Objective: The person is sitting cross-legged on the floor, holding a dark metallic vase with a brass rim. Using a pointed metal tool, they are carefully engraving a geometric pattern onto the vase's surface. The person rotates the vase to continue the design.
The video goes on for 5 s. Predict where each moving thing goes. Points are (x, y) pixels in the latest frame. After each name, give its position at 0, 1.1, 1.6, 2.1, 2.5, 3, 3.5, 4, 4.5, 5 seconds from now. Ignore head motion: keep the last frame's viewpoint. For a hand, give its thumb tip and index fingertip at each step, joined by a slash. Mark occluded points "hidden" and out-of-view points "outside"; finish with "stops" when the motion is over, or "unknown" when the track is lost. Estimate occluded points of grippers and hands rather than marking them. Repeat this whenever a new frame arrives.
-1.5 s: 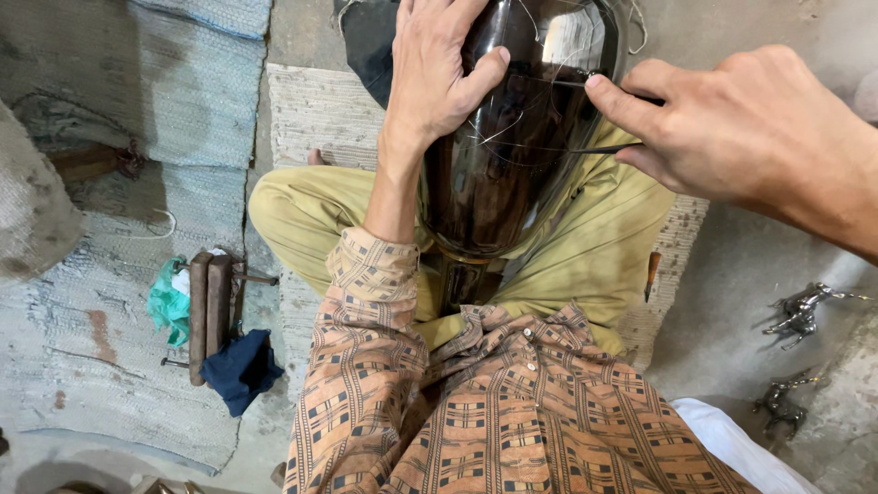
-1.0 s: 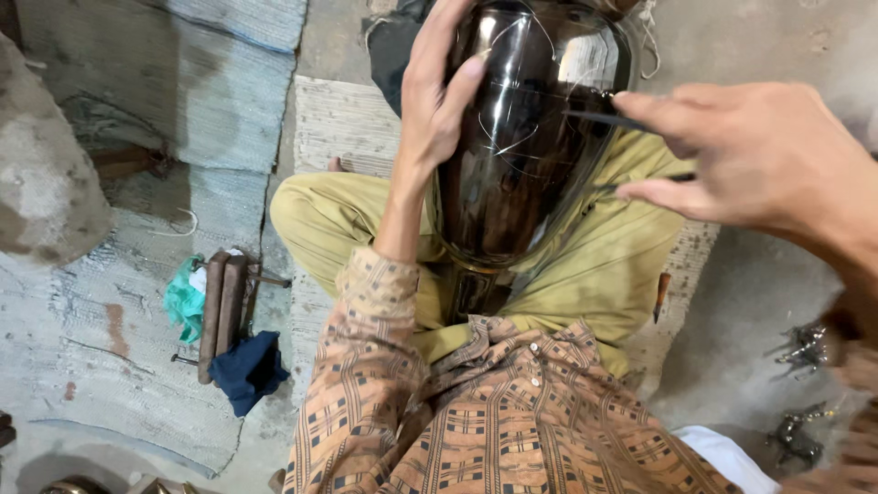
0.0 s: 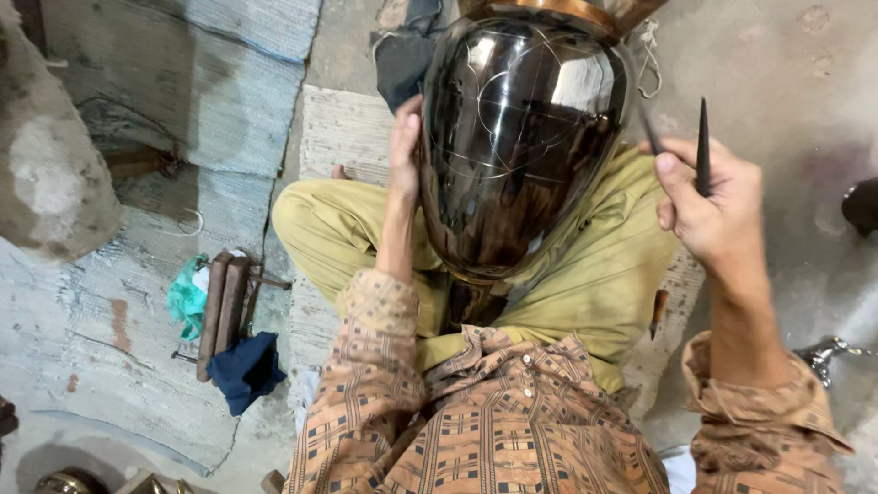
dark metallic vase with brass rim: (519, 140) (515, 138) (518, 139) (512, 139) (505, 136) (499, 129) (496, 132) (499, 142) (504, 148) (513, 140)
black metal divider compass: (686, 158) (669, 135) (661, 136) (630, 117) (568, 136) (551, 148) (561, 150) (597, 117) (596, 100) (567, 154)
left hand: (412, 117)/(421, 96) (573, 180)/(594, 125) (573, 183)/(594, 127) (505, 180)/(512, 168) (464, 180)/(470, 155) (466, 179)/(472, 149) (510, 192)/(515, 125) (576, 131)/(590, 115) (569, 131)/(597, 113) (492, 105)/(504, 24)
right hand: (653, 155)/(647, 140) (641, 153)/(674, 89) (637, 157)/(669, 83) (624, 147)/(622, 62) (566, 186)/(555, 144) (536, 183)/(554, 169) (550, 184)/(572, 172) (543, 113)/(593, 64) (562, 102)/(596, 54) (545, 193)/(563, 172)

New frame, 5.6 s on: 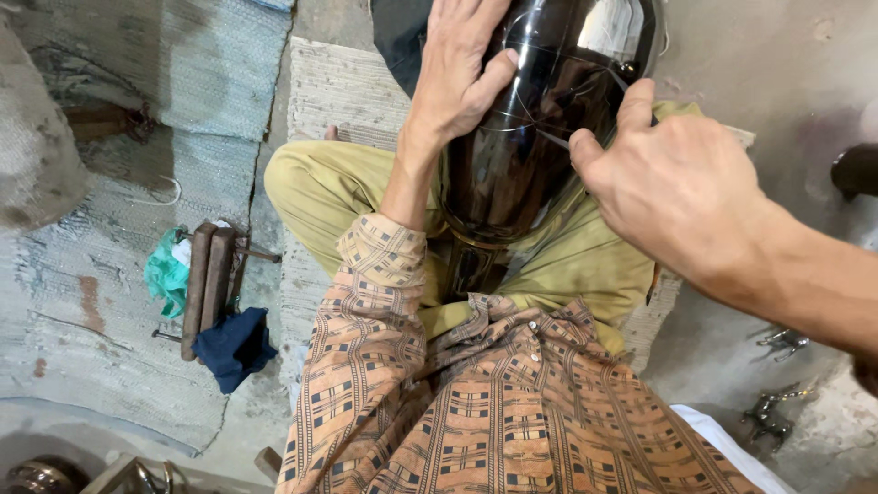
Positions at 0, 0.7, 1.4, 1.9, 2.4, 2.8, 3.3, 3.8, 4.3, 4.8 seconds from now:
dark metallic vase with brass rim: (532, 107) (541, 104) (543, 112) (545, 113) (542, 101) (525, 99) (560, 110) stops
black metal divider compass: (593, 121) (633, 116) (664, 122) (664, 119) (699, 93) (719, 109) (756, 130) (753, 102) (749, 104) (747, 107)
left hand: (513, 59)/outside (504, 49)/outside (498, 55)/outside (500, 56)/outside (446, 101)/(424, 41) (421, 85)/(454, 73) (511, 121)/(487, 93) (612, 151)/(651, 88) stops
right hand: (614, 159)/(599, 131) (619, 160)/(669, 71) (670, 155)/(661, 80) (678, 154)/(662, 76) (678, 68)/(670, 72) (699, 99)/(682, 83) (711, 148)/(760, 82) (716, 124)/(767, 41) stops

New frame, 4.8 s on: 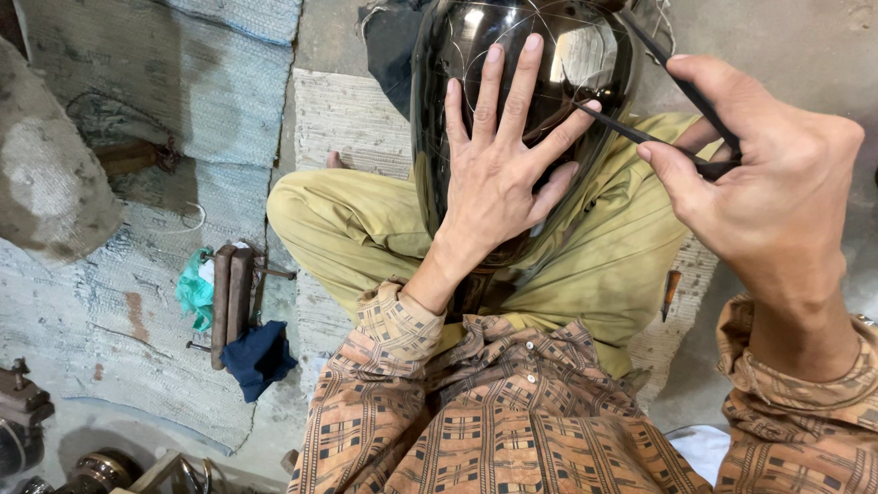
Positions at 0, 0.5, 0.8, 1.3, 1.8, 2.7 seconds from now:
dark metallic vase with brass rim: (516, 126) (515, 127) (504, 129) (500, 125) (496, 125) (505, 127)
black metal divider compass: (676, 123) (665, 116) (610, 126) (541, 137) (537, 138) (647, 84)
left hand: (575, 163)/(597, 101) (564, 166)/(574, 113) (459, 152)/(462, 118) (453, 162)/(460, 114) (454, 164)/(457, 115) (590, 100)/(605, 74)
right hand: (650, 136)/(678, 61) (640, 144)/(658, 55) (606, 153)/(557, 106) (527, 183)/(555, 163) (537, 173)/(557, 161) (574, 61)/(599, 33)

